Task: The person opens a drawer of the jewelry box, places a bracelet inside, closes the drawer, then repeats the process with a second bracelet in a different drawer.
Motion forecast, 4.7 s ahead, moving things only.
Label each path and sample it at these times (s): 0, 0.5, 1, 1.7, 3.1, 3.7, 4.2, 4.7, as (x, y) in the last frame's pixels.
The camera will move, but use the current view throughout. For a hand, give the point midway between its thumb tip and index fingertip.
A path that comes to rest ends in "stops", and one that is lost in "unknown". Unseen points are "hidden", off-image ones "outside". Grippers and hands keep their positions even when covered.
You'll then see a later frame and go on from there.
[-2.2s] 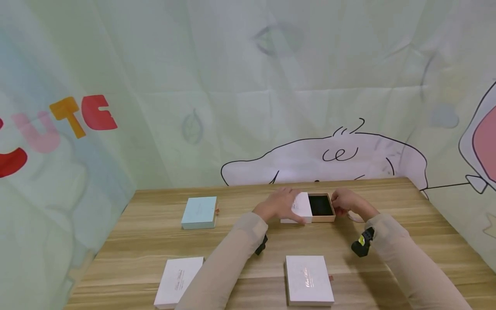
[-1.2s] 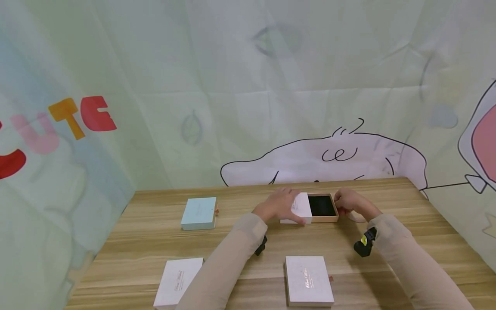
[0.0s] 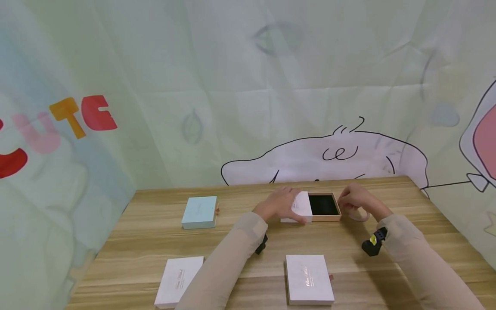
pale translucent bangle bracelet: (357, 213) (357, 213) (357, 213) (357, 212) (358, 212) (358, 207) (356, 203) (351, 202)
right hand: (329, 202) (335, 196) (337, 200) (336, 204) (336, 207) (339, 202) (337, 199) (330, 197)

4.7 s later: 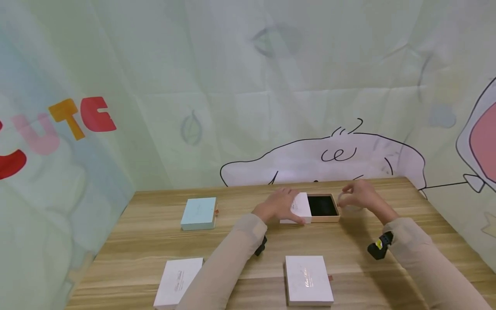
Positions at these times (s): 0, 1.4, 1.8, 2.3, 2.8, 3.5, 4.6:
pale translucent bangle bracelet: (350, 202) (330, 201) (327, 202) (323, 203) stops
right hand: (329, 197) (310, 198) (308, 199) (303, 201) (302, 202) stops

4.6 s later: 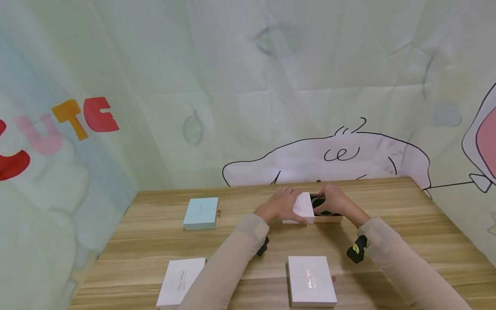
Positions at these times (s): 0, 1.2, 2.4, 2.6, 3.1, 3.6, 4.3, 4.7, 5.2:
right hand: (304, 206) (322, 192) (329, 207) (329, 208) (329, 208) (329, 208) (328, 208) stops

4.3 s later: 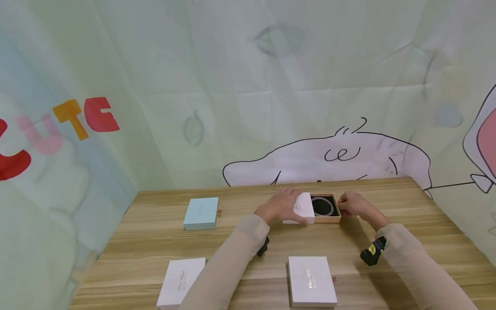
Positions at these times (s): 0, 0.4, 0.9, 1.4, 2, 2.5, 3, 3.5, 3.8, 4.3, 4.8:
right hand: (328, 208) (327, 208) (325, 208) (323, 209) (321, 208) (319, 208) (317, 208) stops

